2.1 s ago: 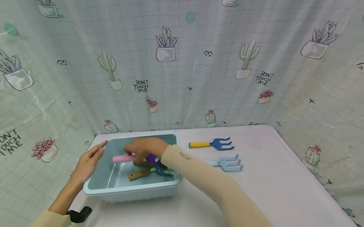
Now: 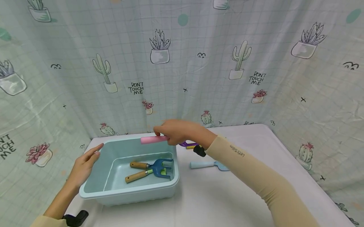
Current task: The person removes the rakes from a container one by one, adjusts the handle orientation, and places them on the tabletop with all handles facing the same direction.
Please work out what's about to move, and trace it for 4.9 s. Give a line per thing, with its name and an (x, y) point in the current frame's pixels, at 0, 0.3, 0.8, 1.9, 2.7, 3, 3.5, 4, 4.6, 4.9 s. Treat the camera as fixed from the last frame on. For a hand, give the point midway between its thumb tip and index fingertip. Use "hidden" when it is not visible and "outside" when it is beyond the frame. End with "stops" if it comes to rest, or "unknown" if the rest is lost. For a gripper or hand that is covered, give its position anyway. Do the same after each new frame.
purple rake with pink handle: (172, 139) (183, 137) (198, 137) (224, 161) (222, 183) stops
right hand: (161, 140) (171, 140) (187, 140) (213, 163) (212, 185) (212, 187) (211, 187) (211, 187) (207, 185) (206, 174)

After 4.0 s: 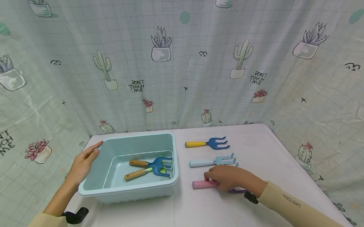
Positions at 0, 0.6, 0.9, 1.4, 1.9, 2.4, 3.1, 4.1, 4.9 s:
right hand: (211, 186) (206, 184) (206, 173) (197, 160) (179, 152) (161, 145) (139, 147) (133, 157) (135, 165)

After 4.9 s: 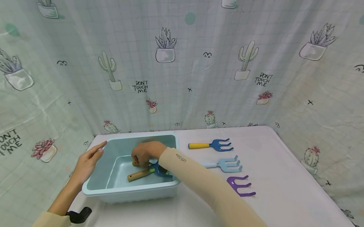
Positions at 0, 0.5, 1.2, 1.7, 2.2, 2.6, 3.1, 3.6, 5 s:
blue rake with wooden handle: (154, 166) (154, 166) (154, 165) (153, 166) (148, 163) (147, 159) (143, 155) (146, 149) (186, 136)
right hand: (139, 166) (136, 168) (140, 165) (137, 166) (133, 162) (130, 159) (125, 154) (127, 150) (171, 137)

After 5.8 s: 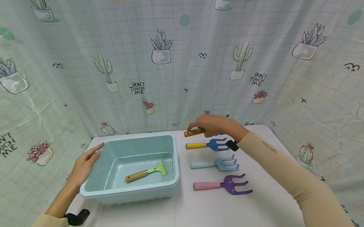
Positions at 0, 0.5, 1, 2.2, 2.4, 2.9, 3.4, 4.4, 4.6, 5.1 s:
blue rake with wooden handle: (209, 129) (229, 128) (247, 132) (256, 142) stops
right hand: (196, 134) (216, 131) (236, 134) (244, 145) (243, 145) (243, 145) (241, 140) (207, 130) (198, 129) (174, 132)

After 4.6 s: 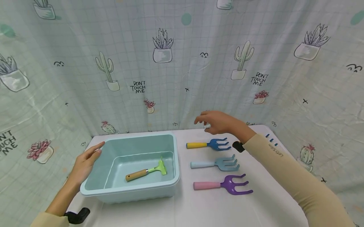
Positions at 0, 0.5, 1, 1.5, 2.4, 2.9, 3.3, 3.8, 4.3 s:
right hand: (198, 129) (175, 132) (155, 135) (137, 141) (129, 157) (129, 163) (131, 167) (138, 169) (143, 172)

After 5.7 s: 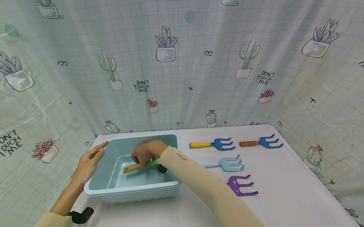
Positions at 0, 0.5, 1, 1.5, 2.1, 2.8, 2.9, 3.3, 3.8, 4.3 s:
green rake with wooden handle: (146, 164) (144, 162) (141, 158) (139, 151) (149, 140) (184, 128) (189, 127) (211, 128) (235, 135) (258, 145)
right hand: (141, 166) (139, 164) (134, 161) (133, 154) (143, 141) (178, 130) (183, 130) (204, 131) (227, 139) (249, 148)

